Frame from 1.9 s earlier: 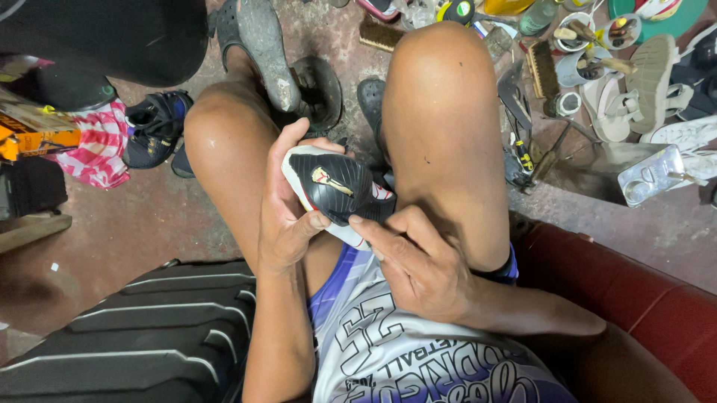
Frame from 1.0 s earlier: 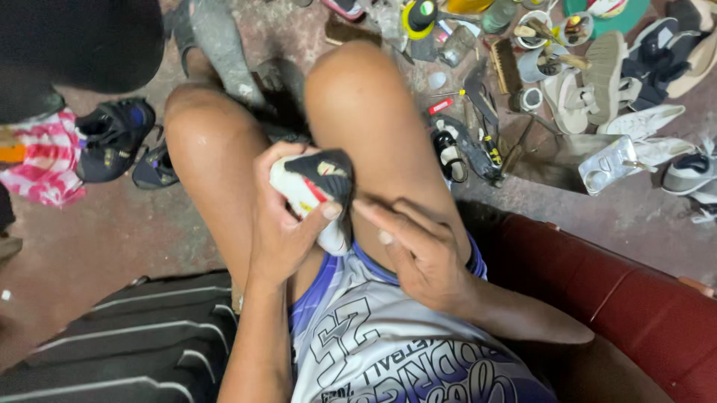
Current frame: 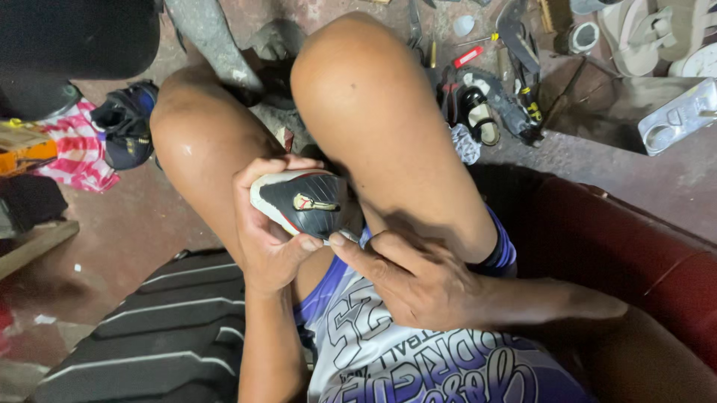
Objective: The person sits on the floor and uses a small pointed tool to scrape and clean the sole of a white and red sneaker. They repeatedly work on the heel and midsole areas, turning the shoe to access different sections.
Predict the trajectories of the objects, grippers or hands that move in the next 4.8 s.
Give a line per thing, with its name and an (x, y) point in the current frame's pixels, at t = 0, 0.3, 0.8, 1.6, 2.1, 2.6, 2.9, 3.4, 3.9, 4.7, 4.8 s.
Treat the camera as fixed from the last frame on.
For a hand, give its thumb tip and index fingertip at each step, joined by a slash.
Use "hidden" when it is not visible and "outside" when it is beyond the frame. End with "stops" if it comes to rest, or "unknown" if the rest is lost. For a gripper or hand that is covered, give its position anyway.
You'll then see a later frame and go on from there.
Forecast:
white and red sneaker with black sole: (303, 204) (306, 209) (301, 219) (298, 222) (305, 228) (280, 220) (289, 220) (290, 219) (268, 229) (269, 210) (274, 192)
small pointed tool with wooden handle: hidden hidden hidden hidden (353, 237) hidden hidden hidden (362, 223) (321, 287) (323, 283)
left hand: (320, 244)/(278, 163) (300, 241)/(268, 163) (275, 259)/(254, 169) (295, 268)/(262, 182) (321, 272)/(279, 183) (313, 271)/(250, 170) (309, 274)/(245, 165) (303, 275)/(242, 170) (309, 285)/(218, 193) (200, 326)/(220, 262) (231, 268)/(234, 238)
right hand: (382, 267)/(341, 236) (373, 277)/(333, 251) (356, 292)/(306, 263) (350, 287)/(315, 258) (375, 266)/(348, 237) (347, 243)/(310, 224) (362, 259)/(322, 245) (355, 275)/(314, 259) (345, 243)/(335, 190) (295, 313)/(250, 278) (296, 311)/(261, 280)

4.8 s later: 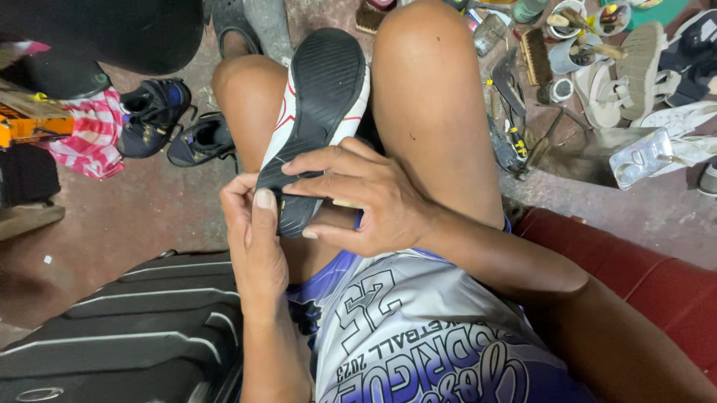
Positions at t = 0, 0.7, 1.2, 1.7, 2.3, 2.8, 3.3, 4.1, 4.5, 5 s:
white and red sneaker with black sole: (314, 125) (316, 92) (309, 82) (317, 73) (320, 71) (320, 74) (320, 74) (313, 81) (344, 116) (357, 84)
small pointed tool with wooden handle: (345, 204) (379, 141) (358, 137) hidden hidden hidden hidden (397, 125) (407, 110) (411, 79)
left hand: (262, 192)/(263, 178) (283, 124)/(308, 103) (287, 98)/(315, 91) (290, 88)/(334, 83) (287, 84)/(328, 75) (290, 93)/(331, 81) (292, 95)/(333, 85) (325, 148)/(376, 122) (355, 146)/(409, 108) (382, 159)/(352, 104)
right hand: (315, 232)/(296, 185) (393, 151)/(376, 128) (382, 162)/(368, 130) (379, 147)/(363, 118) (382, 149)/(361, 117) (378, 147)/(358, 116) (382, 152)/(363, 123) (359, 158)/(386, 99) (380, 136)/(396, 87) (382, 120)/(390, 69)

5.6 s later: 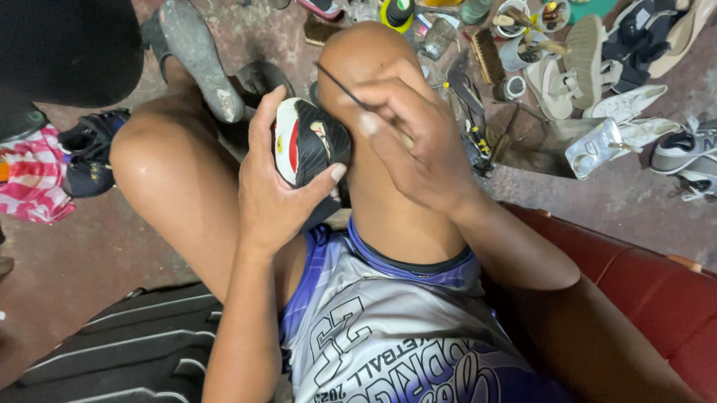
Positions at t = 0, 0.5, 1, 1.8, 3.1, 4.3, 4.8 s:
white and red sneaker with black sole: (310, 148) (299, 169) (285, 176) (268, 171) (262, 168) (262, 170) (267, 160)
left hand: (340, 173)/(277, 92) (334, 177)/(266, 120) (312, 182)/(243, 131) (313, 178)/(225, 140) (254, 192)/(222, 144) (217, 180)/(208, 133) (246, 171)/(222, 130)
right hand: (364, 130)/(349, 105) (347, 216)/(324, 179) (330, 231)/(297, 194) (322, 232)/(288, 195) (328, 230)/(295, 196) (306, 213)/(274, 181) (302, 198)/(269, 165)

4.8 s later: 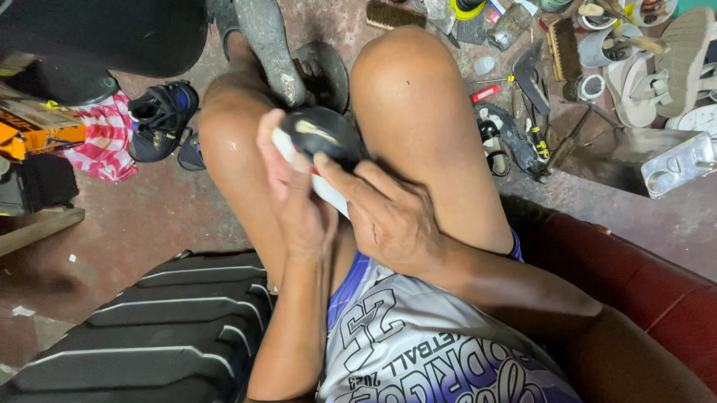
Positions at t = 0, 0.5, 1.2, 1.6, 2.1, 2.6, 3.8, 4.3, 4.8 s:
white and red sneaker with black sole: (319, 148) (329, 166) (328, 162) stops
left hand: (300, 159)/(277, 114) (298, 140)/(293, 136) (274, 126)/(285, 117) (280, 124)/(285, 124) (268, 136)/(283, 121) (269, 134)/(293, 134) (278, 136)/(298, 135) stops
right hand: (352, 191)/(325, 156) (373, 201)/(351, 168) (371, 220)/(346, 183) (371, 219)/(346, 185) (369, 218)/(345, 185) (371, 217)/(346, 182) (365, 217)/(341, 179) (380, 220)/(341, 183) (373, 217)/(344, 181)

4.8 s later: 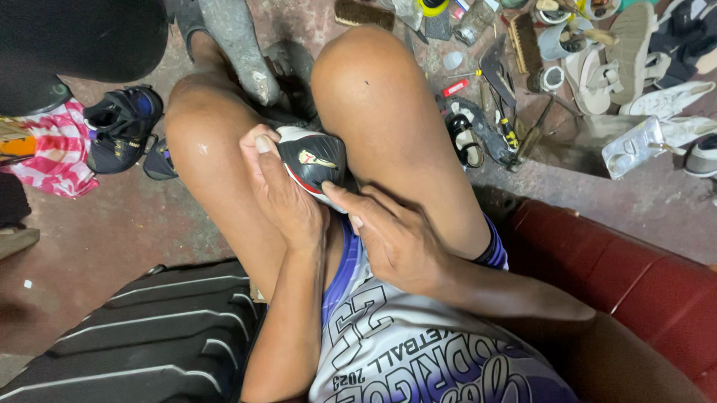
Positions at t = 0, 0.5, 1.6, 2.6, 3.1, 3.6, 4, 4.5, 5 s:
white and red sneaker with black sole: (311, 161) (312, 160) (314, 163) (316, 177) stops
left hand: (257, 143)/(279, 140) (261, 146)/(282, 142) (261, 148)/(282, 144) (342, 207)/(290, 138) (342, 205)/(297, 137) (336, 201)/(295, 132) (338, 202)/(288, 134) stops
right hand: (362, 218)/(332, 183) (355, 219)/(329, 182) (352, 223)/(325, 182) (381, 233)/(354, 202) (374, 234)/(351, 197) (369, 233)/(346, 194) (384, 225)/(351, 196) stops

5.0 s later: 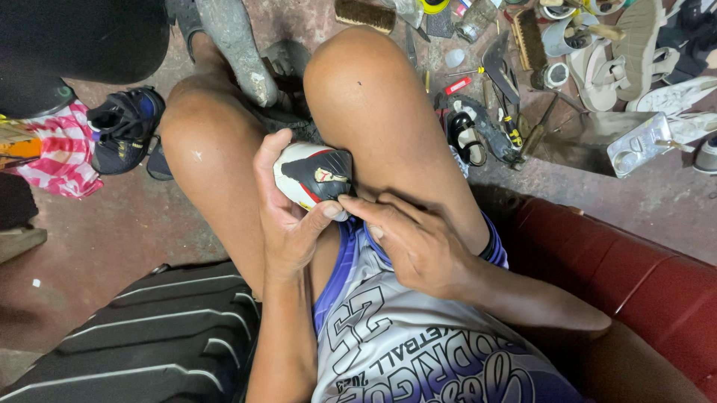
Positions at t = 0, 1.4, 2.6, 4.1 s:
white and red sneaker with black sole: (314, 177) (314, 179) (296, 162) (299, 183)
left hand: (338, 206)/(284, 134) (338, 203)/(293, 132) (231, 146)/(258, 101) (316, 219)/(243, 126)
right hand: (381, 230)/(349, 196) (364, 239)/(339, 196) (358, 202)/(321, 173) (371, 230)/(345, 203)

